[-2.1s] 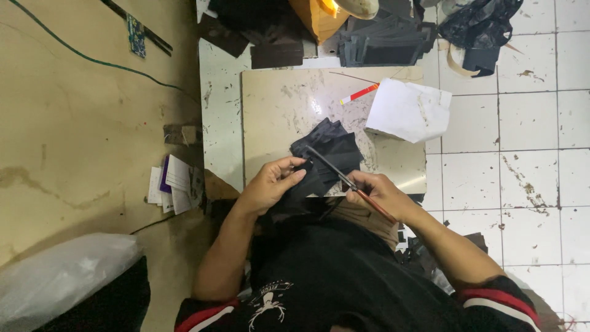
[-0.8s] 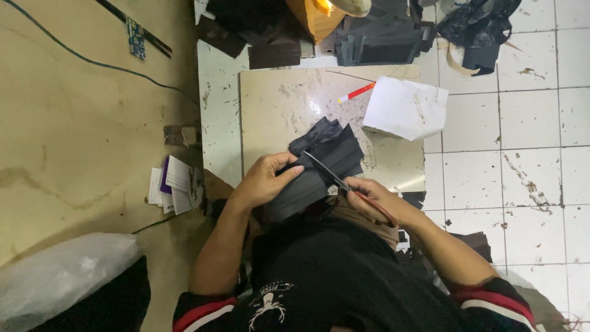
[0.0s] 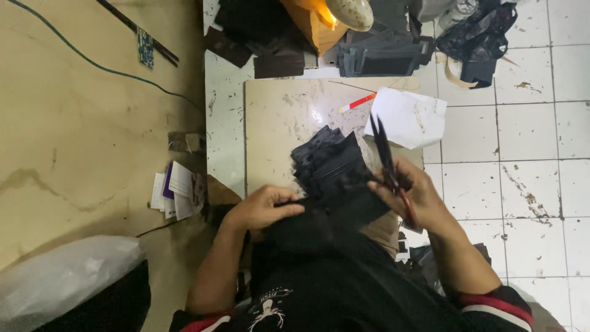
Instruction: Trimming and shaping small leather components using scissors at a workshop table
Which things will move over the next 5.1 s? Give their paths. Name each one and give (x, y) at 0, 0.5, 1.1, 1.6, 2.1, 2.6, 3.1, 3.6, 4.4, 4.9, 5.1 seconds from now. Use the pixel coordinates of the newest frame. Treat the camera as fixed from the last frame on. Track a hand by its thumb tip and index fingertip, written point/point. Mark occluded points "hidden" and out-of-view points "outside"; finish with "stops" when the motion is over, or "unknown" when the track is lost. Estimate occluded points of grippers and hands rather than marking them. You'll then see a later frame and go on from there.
scissors with reddish-brown handles: (392, 177) (362, 200) (357, 181) (396, 173) (375, 174) (356, 198) (348, 185) (385, 178) (352, 195) (350, 196) (345, 190)
black leather strip: (323, 219) (306, 184) (296, 209) (321, 216) (311, 176) (302, 183) (306, 217) (316, 211) (282, 176) (278, 170) (281, 169)
left hand: (300, 211)/(301, 211) (305, 171)/(309, 171) (292, 191)/(296, 192) (312, 211)/(314, 214) (304, 164)/(308, 167) (301, 164)/(305, 169) (309, 195)/(311, 202) (302, 208)/(307, 202) (301, 166)/(305, 154) (294, 160)/(298, 140) (295, 159)/(298, 140)
right hand: (372, 186)/(380, 179) (368, 198)/(357, 213) (352, 191)/(348, 188) (372, 188)/(377, 174) (372, 187)/(377, 170) (358, 205)/(347, 205) (335, 207)/(339, 191) (365, 188)/(370, 181) (359, 192)/(350, 209) (355, 192)/(346, 205) (351, 188)/(337, 202)

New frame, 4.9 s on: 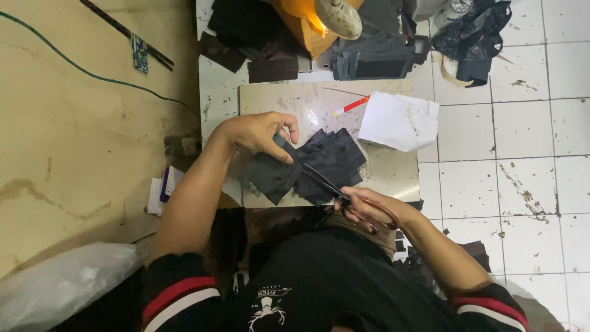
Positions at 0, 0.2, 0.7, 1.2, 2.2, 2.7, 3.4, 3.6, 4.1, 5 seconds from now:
scissors with reddish-brown handles: (345, 197) (340, 191) (343, 185) (361, 167) (363, 169) (362, 167) (351, 166) (351, 163) (353, 164) (329, 145)
stack of black leather pieces: (331, 164) (331, 164) (331, 164) (331, 164) (337, 166) (334, 167) (251, 101) (222, 37) outside (237, 1)
black leather strip: (273, 172) (276, 171) (277, 167) (338, 173) (326, 196) (323, 200) hidden hidden hidden hidden
left hand: (289, 162)/(293, 142) (290, 161)/(293, 142) (290, 159)/(293, 139) (333, 178)/(335, 171) (331, 187)/(314, 136) (337, 189)/(323, 161) (253, 96)/(240, 102) (219, 36)/(218, 53) outside/(233, 11) (285, 57)/(282, 47)
right hand: (350, 193)/(341, 206) (345, 190)/(332, 204) (341, 188)/(339, 200) (362, 173)/(348, 179) (353, 168)/(350, 172) (350, 168)/(350, 171) (342, 167)/(339, 170) (345, 167)/(340, 171) (346, 171)/(343, 172) (328, 142)/(320, 151)

